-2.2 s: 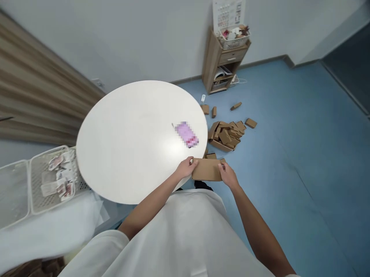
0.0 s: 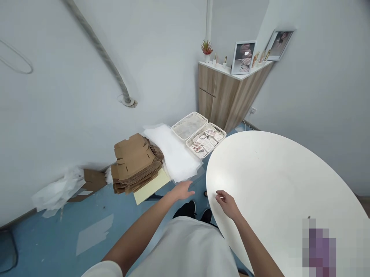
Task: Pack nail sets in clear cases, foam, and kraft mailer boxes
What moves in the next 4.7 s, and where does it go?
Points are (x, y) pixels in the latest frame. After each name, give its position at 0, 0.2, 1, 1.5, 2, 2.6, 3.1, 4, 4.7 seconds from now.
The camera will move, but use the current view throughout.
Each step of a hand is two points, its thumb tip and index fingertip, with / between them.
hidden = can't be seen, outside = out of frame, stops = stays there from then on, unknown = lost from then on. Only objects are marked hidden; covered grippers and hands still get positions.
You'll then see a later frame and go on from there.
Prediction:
white card of press-on nails: (198, 148) (198, 148) (198, 148) (198, 148) (199, 146) (206, 151) (232, 183) (258, 221) (252, 218)
left hand: (195, 194)/(194, 185) (196, 176)/(195, 169) (197, 148)/(198, 145) (198, 149)/(198, 147) (197, 146)/(197, 140) (201, 150)/(201, 145) (227, 178)/(227, 171) (253, 218)/(252, 214) (250, 215)/(250, 209)
right hand: (217, 198)/(215, 194) (213, 184)/(212, 182) (198, 149)/(201, 146) (197, 149)/(198, 146) (200, 148)/(203, 145) (208, 153)/(210, 152) (240, 189)/(243, 185) (266, 235)/(265, 235) (255, 233)/(265, 220)

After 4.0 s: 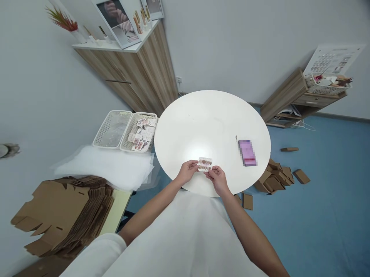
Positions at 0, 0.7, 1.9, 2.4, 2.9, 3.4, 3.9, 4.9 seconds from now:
white card of press-on nails: (205, 165) (202, 166) (167, 154) (164, 150) (163, 145) stops
left hand: (199, 166)/(199, 164) (198, 166)/(198, 161) (162, 160)/(164, 152) (161, 156)/(161, 148) (160, 151)/(159, 143) (159, 158)/(158, 149) (159, 178)/(159, 173) (111, 163)/(110, 157)
right hand: (210, 170)/(212, 169) (207, 174)/(209, 160) (170, 160)/(172, 150) (164, 156)/(171, 147) (162, 151)/(169, 142) (166, 158)/(170, 151) (169, 169)/(170, 167) (118, 158)/(121, 156)

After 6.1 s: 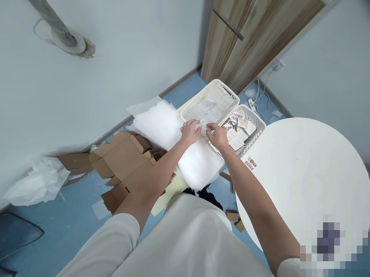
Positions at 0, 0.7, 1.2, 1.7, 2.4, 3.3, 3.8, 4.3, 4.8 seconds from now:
clear hinged plastic case: (203, 125) (273, 181) (317, 239) (320, 249) (317, 255) (320, 262) (318, 255) (309, 244) (287, 225)
left hand: (201, 128)/(200, 122) (266, 187)/(259, 180) (310, 243)/(300, 227) (317, 253)/(306, 243) (306, 267)/(324, 245) (309, 272)/(319, 249) (308, 259)/(306, 238) (299, 257)/(296, 240) (276, 231)/(274, 220)
right hand: (208, 131)/(206, 126) (300, 193)/(289, 179) (343, 261)/(333, 248) (349, 268)/(335, 249) (332, 271)/(323, 256) outside/(327, 267) (321, 274)/(328, 262) (332, 252)/(312, 237) (290, 244)/(289, 231)

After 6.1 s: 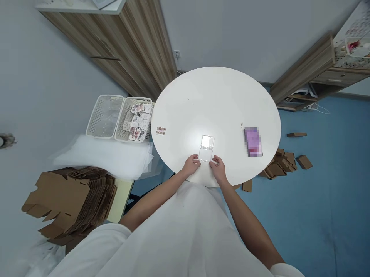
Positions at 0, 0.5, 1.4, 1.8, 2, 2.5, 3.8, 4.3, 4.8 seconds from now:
white card of press-on nails: (161, 131) (161, 131) (161, 131) (161, 133) (162, 133) (168, 139) (206, 155) (202, 158) (205, 165)
clear hinged plastic case: (206, 149) (206, 149) (206, 149) (206, 149) (206, 149) (206, 149) (206, 149) (204, 152) (208, 159)
left hand: (201, 164)/(198, 156) (188, 165)/(187, 159) (150, 147)/(150, 139) (160, 143)/(158, 132) (160, 143)/(158, 132) (167, 146)/(166, 134) (201, 162)/(203, 149) (198, 159)/(200, 154) (199, 166)/(201, 158)
right hand: (211, 162)/(214, 156) (215, 160)/(219, 155) (161, 141)/(168, 133) (165, 138)/(169, 128) (165, 139)/(169, 129) (172, 145)/(176, 134) (209, 163)/(211, 150) (207, 164)/(210, 155) (216, 160)/(213, 156)

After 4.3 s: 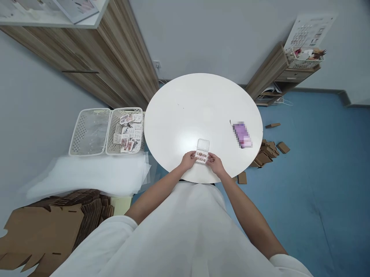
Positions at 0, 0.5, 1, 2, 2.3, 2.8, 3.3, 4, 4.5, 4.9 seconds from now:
white card of press-on nails: (201, 157) (206, 162) (206, 162) (204, 161) (206, 160) (206, 160) (210, 159) (186, 152) (156, 139) (155, 136)
clear hinged plastic case: (202, 152) (208, 156) (208, 157) (204, 160) (206, 160) (206, 160) (210, 159) (186, 152) (156, 139) (155, 136)
left hand: (198, 159)/(198, 154) (201, 163)/(201, 156) (200, 162)/(201, 157) (199, 163)/(199, 156) (200, 164)/(201, 165) (200, 163)/(200, 166) (204, 164)/(203, 158) (186, 158)/(179, 151) (157, 148)/(151, 141) (156, 146)/(151, 138)
right hand: (207, 162)/(208, 153) (216, 155)/(212, 153) (216, 155)/(214, 152) (210, 165)/(211, 160) (211, 165)/(214, 161) (210, 165)/(214, 161) (214, 164)/(217, 161) (192, 159)/(192, 150) (161, 144)/(160, 140) (160, 142)/(159, 139)

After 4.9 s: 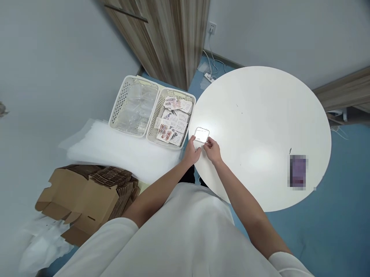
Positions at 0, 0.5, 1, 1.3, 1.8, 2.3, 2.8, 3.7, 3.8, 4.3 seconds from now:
white foam sheet: (123, 150) (123, 150) (123, 150) (123, 150) (123, 150) (123, 150) (120, 153) (124, 152) (126, 153) (201, 152)
left hand: (199, 148)/(195, 136) (200, 162)/(194, 149) (175, 187)/(171, 179) (165, 182)/(163, 173) (162, 179)/(158, 167) (161, 177)/(155, 165) (146, 168)/(149, 172) (152, 169)/(154, 165) (154, 169)/(154, 164) (194, 169)/(188, 161)
right hand: (206, 147)/(204, 142) (212, 156)/(214, 144) (186, 176)/(184, 170) (165, 172)/(165, 166) (154, 159)/(156, 153) (160, 161)/(160, 155) (148, 173)/(148, 163) (153, 160)/(153, 156) (158, 159)/(158, 154) (232, 174)/(234, 168)

